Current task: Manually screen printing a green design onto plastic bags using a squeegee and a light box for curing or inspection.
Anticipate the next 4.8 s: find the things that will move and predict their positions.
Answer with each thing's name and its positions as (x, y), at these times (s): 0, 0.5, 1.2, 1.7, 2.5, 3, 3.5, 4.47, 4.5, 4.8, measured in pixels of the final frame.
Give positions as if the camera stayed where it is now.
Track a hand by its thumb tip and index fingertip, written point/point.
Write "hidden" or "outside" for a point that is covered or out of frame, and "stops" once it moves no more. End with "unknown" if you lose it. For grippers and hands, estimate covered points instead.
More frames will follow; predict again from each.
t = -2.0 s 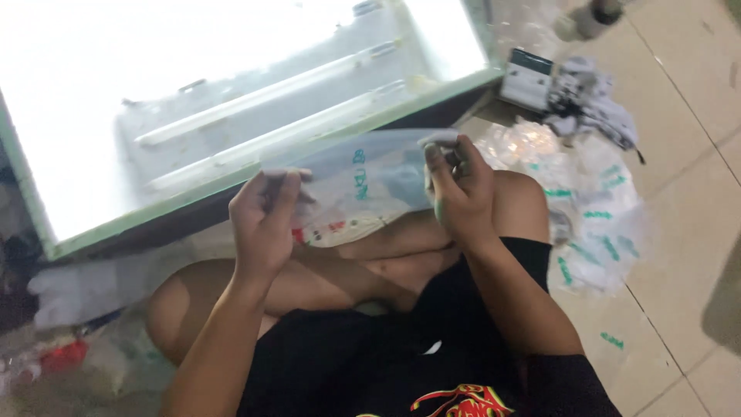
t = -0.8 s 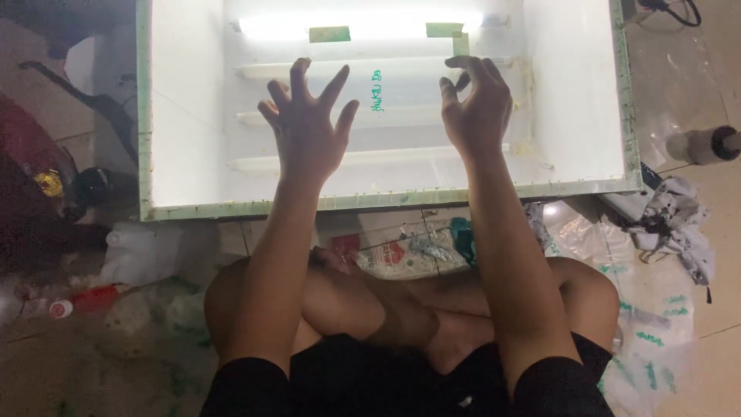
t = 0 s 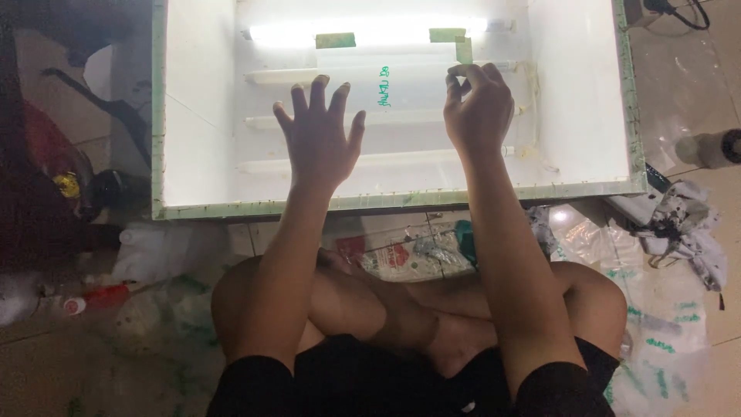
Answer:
left hand: (360, 113)/(344, 87) (355, 110)/(337, 81) (347, 107)/(319, 83) (348, 110)/(318, 84) (319, 117)/(288, 94) (220, 109)/(205, 106) (199, 86)/(218, 120) (338, 119)/(330, 108) (338, 119)/(331, 108) (337, 118)/(328, 102)
right hand: (457, 80)/(450, 76) (447, 76)/(459, 61) stops

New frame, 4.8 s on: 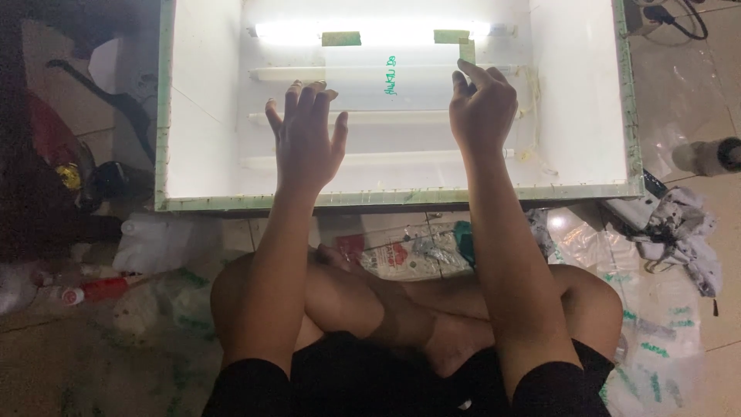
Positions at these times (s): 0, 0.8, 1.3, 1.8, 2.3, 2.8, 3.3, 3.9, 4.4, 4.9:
left hand: (342, 114)/(333, 98) (340, 114)/(333, 95) (341, 114)/(333, 99) (339, 114)/(331, 94) (342, 113)/(322, 69) (343, 115)/(338, 89) (336, 119)/(333, 98) (338, 140)/(294, 108) (335, 139)/(297, 111) (369, 205)/(336, 165)
right hand: (461, 76)/(461, 61) (459, 78)/(462, 64) (461, 78)/(465, 62) (462, 75)/(467, 62) (463, 75)/(467, 62) (489, 73)/(486, 62) (496, 118)/(506, 89) (465, 154)/(504, 128) (369, 188)/(422, 155) (402, 198)/(408, 172)

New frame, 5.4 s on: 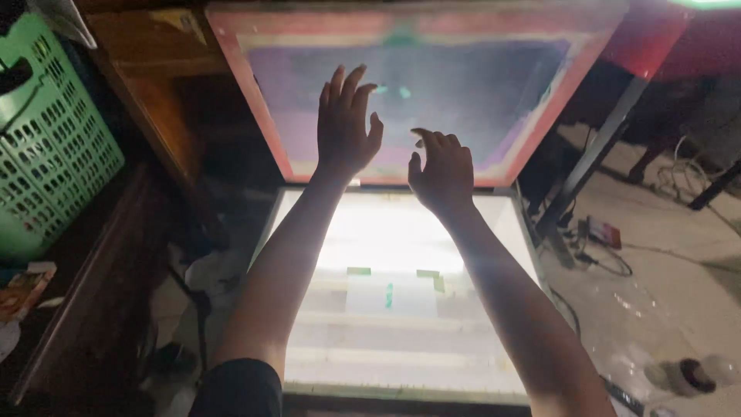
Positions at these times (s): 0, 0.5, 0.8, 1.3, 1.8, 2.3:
wooden screen printing frame: (405, 98) (410, 97) (412, 168) (407, 314) (394, 261) (394, 261)
left hand: (369, 114)/(376, 89) (382, 56)/(379, 12) (381, 152)/(374, 139) (363, 345)/(361, 336) (423, 373)/(424, 359) outside
right hand: (418, 156)/(412, 131) (441, 54)/outside (468, 171)/(447, 130) (434, 352)/(429, 341) (463, 383)/(453, 372) outside

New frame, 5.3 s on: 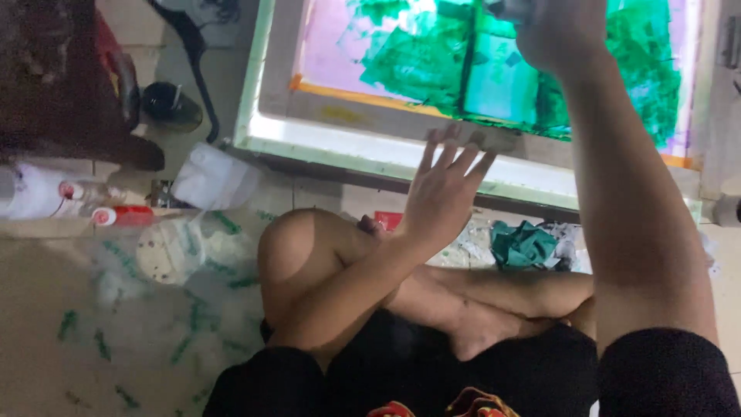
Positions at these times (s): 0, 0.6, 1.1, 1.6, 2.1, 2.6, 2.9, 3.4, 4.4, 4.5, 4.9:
metal-handled squeegee: (521, 12) (516, 91) (509, 98) (507, 110) (506, 111) (497, 120) (501, 86) (504, 80) (512, 107) (516, 100) (504, 102)
left hand: (460, 178)/(488, 153) (460, 198)/(489, 164) (456, 201)/(487, 162) (457, 198)/(482, 157) (461, 191)/(483, 153) (462, 183)/(484, 159) (467, 183)/(482, 158) (478, 189)/(483, 166) (497, 114)/(503, 112) (500, 106)/(506, 107) (494, 114)/(498, 109)
right hand: (520, 22)/(510, 14) (523, 109)/(524, 85) (525, 116)/(513, 84) (520, 128)/(508, 94) (512, 132)/(505, 94) (507, 134)/(501, 92) (516, 96)/(508, 69) (519, 94)/(510, 68) (515, 124)/(517, 123) (519, 118)/(520, 115) (502, 122)/(510, 125)

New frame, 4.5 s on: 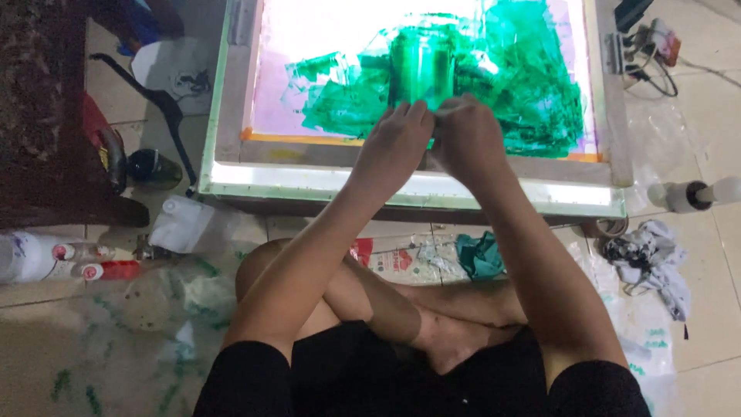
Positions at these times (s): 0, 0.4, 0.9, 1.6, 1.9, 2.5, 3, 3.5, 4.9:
metal-handled squeegee: (432, 122) (427, 124) (434, 103) (430, 65) (429, 55) (423, 106) (425, 105) (434, 98) (428, 91)
left hand: (418, 128)/(422, 128) (420, 136)/(422, 131) (399, 118)/(419, 114) (408, 72)/(422, 72) (399, 65)/(420, 57) (381, 184)/(376, 163) (389, 185)/(385, 167) (393, 182)/(389, 173) (393, 188)/(391, 165)
right hand: (438, 135)/(438, 133) (428, 141)/(435, 143) (446, 121)/(434, 117) (436, 72)/(442, 78) (438, 68)/(440, 67) (430, 120)/(423, 107) (431, 110)/(431, 106) (443, 106)/(442, 107) (431, 96)/(428, 95)

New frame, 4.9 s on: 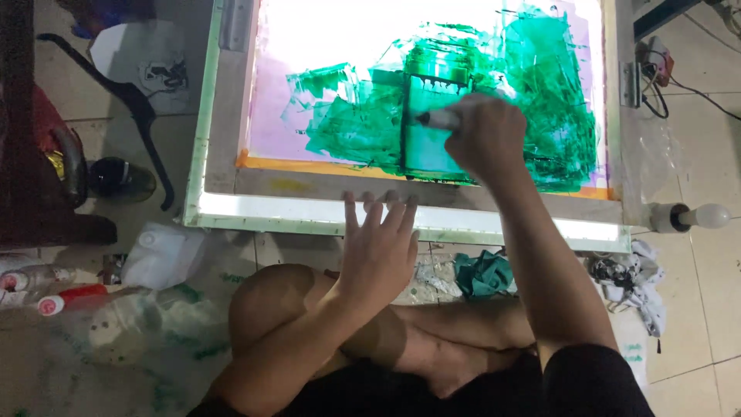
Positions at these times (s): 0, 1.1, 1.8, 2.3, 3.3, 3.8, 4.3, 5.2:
metal-handled squeegee: (448, 119) (452, 157) (466, 128) (447, 160) (442, 169) (449, 182) (452, 81) (447, 124)
left hand: (414, 234)/(411, 207) (436, 166)/(441, 158) (436, 146)/(451, 133) (429, 168)/(438, 159) (422, 193)/(436, 167) (434, 194)/(444, 177) (427, 89)/(444, 76) (408, 221)/(399, 192)
right hand: (452, 126)/(447, 123) (454, 168)/(455, 168) (469, 152)/(464, 146) (451, 171)/(448, 166) (453, 173)/(453, 169) (454, 193)/(458, 190) (459, 95)/(455, 92) (457, 142)/(455, 141)

